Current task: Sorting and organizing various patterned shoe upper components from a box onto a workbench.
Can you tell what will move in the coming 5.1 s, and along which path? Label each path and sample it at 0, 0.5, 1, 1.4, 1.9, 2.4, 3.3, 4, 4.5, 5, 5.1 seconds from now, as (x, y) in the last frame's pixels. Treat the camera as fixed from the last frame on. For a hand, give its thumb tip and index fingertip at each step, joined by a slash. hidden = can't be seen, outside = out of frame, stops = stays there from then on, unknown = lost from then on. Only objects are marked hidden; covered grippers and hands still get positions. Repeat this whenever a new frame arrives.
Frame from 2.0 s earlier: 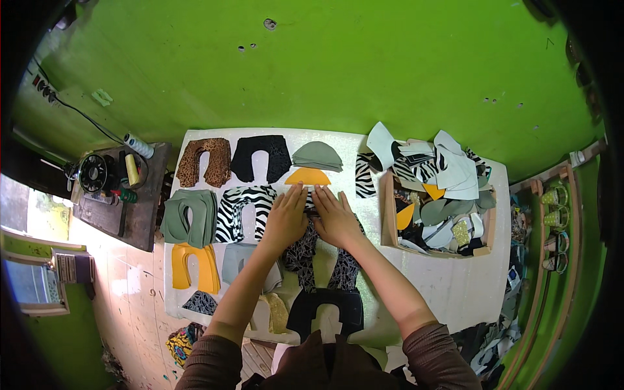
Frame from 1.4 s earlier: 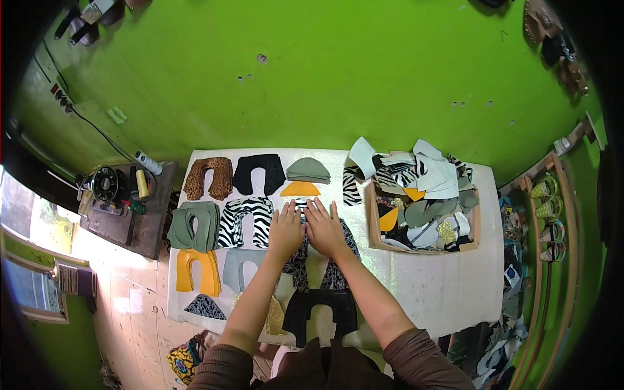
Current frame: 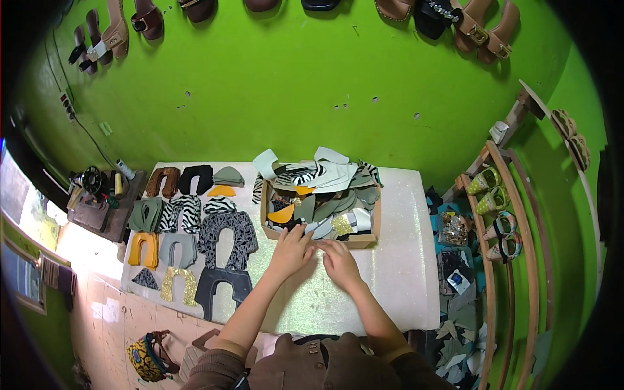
stack of black U-shaped shoe uppers: (333, 173) (333, 173) (333, 173) (331, 169) (335, 159) (338, 158) (331, 182) (326, 212) (297, 252) (281, 271) (275, 275)
left hand: (310, 248)/(311, 231) (312, 227)/(311, 213) (324, 192)/(320, 178) (324, 189)/(321, 182) (309, 167)/(312, 175) (307, 176)/(310, 171) (292, 184)/(303, 185) (302, 231)/(311, 216) (272, 265)/(285, 261) (254, 282)/(267, 279) (248, 285)/(259, 282)
right hand: (326, 255)/(320, 245) (338, 217)/(333, 210) (342, 186)/(339, 177) (340, 196)/(339, 181) (358, 180)/(364, 168) (361, 177)/(362, 165) (351, 198)/(356, 182) (346, 224)/(335, 214) (324, 269)/(313, 252) (307, 285)/(301, 274) (299, 287)/(295, 277)

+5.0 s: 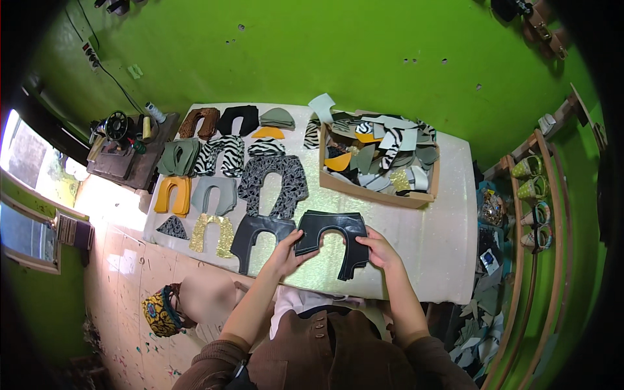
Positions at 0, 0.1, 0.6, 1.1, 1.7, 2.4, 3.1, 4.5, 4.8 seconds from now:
stack of black U-shaped shoe uppers: (331, 222) (323, 227) (291, 238) (276, 229) (273, 228) (272, 227) (261, 231) stops
left hand: (301, 232)/(313, 230) (293, 236)/(304, 233) (264, 252)/(269, 246) (251, 246)/(253, 236) (250, 248)/(243, 227) (262, 247)/(248, 220) (266, 248)/(260, 226) (320, 251)/(325, 233) (341, 236)/(345, 218)
right hand: (356, 240)/(350, 228) (347, 242)/(343, 231) (313, 253)/(313, 242) (302, 249)/(308, 237) (303, 251)/(309, 238) (282, 248)/(291, 228) (278, 246)/(288, 229) (328, 256)/(324, 249) (356, 238)/(352, 233)

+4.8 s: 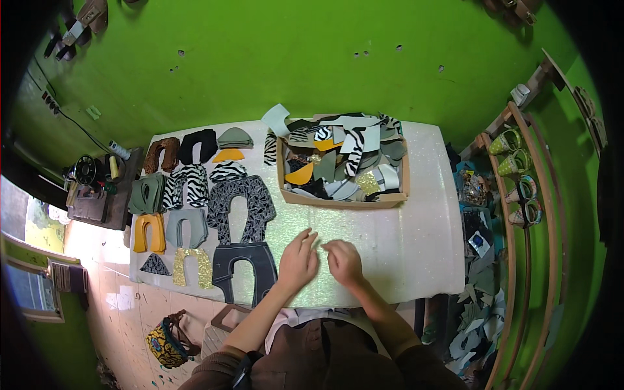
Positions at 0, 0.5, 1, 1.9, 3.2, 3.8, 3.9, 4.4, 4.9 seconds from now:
zebra-print U-shaped shoe upper: (356, 146) (356, 146) (342, 146) (347, 162) (189, 175) stops
left hand: (315, 251)/(316, 234) (323, 187)/(323, 171) (315, 182)/(311, 164) (319, 190)/(316, 184) (176, 185)/(174, 181) (190, 192)/(184, 178) (191, 193)/(185, 178) (200, 181)/(195, 166) (261, 165)/(260, 154)
right hand: (332, 251)/(326, 247) (355, 173)/(356, 157) (350, 175)/(349, 155) (369, 186)/(360, 169) (205, 193)/(203, 177) (197, 196)/(199, 178) (198, 196)/(199, 178) (215, 179)/(213, 166) (271, 168)/(282, 151)

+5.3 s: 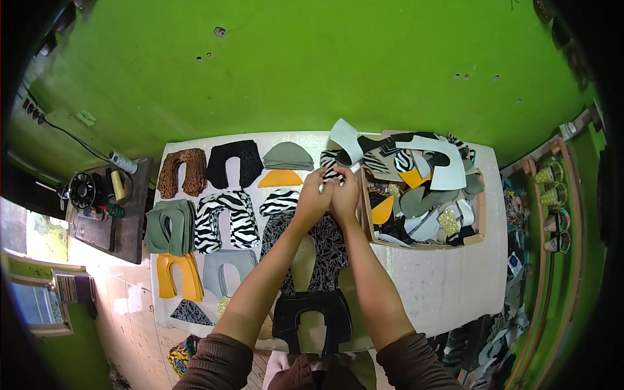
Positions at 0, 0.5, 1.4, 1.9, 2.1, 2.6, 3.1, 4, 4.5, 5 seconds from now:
zebra-print U-shaped shoe upper: (332, 162) (352, 143) (250, 184) (221, 202) stops
left hand: (333, 182)/(328, 170) (352, 153)/(355, 145) (233, 204)/(236, 196) (211, 220)/(204, 207) (211, 221)/(200, 206) (222, 222)/(211, 204) (233, 221)/(221, 203) (310, 236)/(305, 217) (400, 235)/(396, 217) (427, 209)/(422, 200)
right hand: (335, 180)/(338, 170) (349, 174)/(353, 160) (280, 195)/(285, 183) (249, 204)/(251, 191) (250, 206)/(252, 193) (241, 217)/(239, 196) (241, 219)/(236, 199) (316, 241)/(311, 224) (406, 241)/(405, 223) (452, 187)/(451, 169)

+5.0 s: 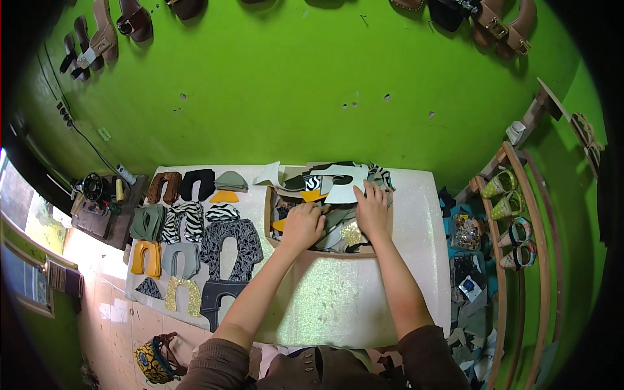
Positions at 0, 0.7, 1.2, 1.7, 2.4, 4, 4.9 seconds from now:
black shoe upper with pale backing: (356, 179) (333, 191) (324, 172) (290, 209) (236, 284) (223, 287) (223, 287)
left hand: (323, 217)/(319, 211) (322, 197)/(322, 188) (290, 181)/(294, 180) (263, 225)/(266, 218) (220, 293)/(223, 289) (236, 307)/(229, 284) (235, 307)/(228, 284)
right hand: (362, 203)/(358, 187) (340, 198)/(341, 191) (349, 194)/(348, 184) (323, 228)/(323, 215) (269, 299)/(271, 286) (248, 304)/(248, 289) (247, 303)/(249, 290)

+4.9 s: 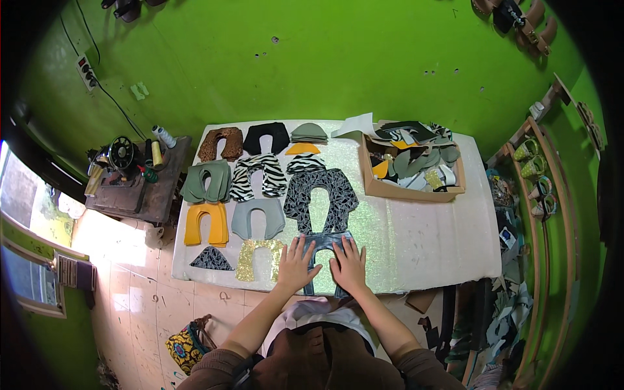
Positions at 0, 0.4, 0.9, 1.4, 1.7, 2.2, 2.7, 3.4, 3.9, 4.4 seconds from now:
stack of black U-shaped shoe uppers: (408, 127) (408, 127) (408, 127) (408, 127) (408, 127) (408, 127) (408, 127) (423, 102) (423, 134) (416, 146)
left hand: (320, 266)/(313, 241) (338, 257)/(329, 236) (383, 240)/(378, 219) (418, 213)/(414, 192) (424, 192)/(419, 174) (411, 167)/(409, 151) (402, 153)/(402, 133) (402, 141)/(398, 130) (396, 122)/(394, 114) (402, 152)/(396, 141)
right hand: (334, 259)/(336, 244) (356, 257)/(354, 247) (393, 244)/(390, 235) (422, 226)/(419, 218) (437, 201)/(434, 193) (440, 160)/(437, 153) (415, 146)/(412, 138) (448, 108)/(444, 106) (450, 143)/(445, 139) (442, 183)/(434, 177)

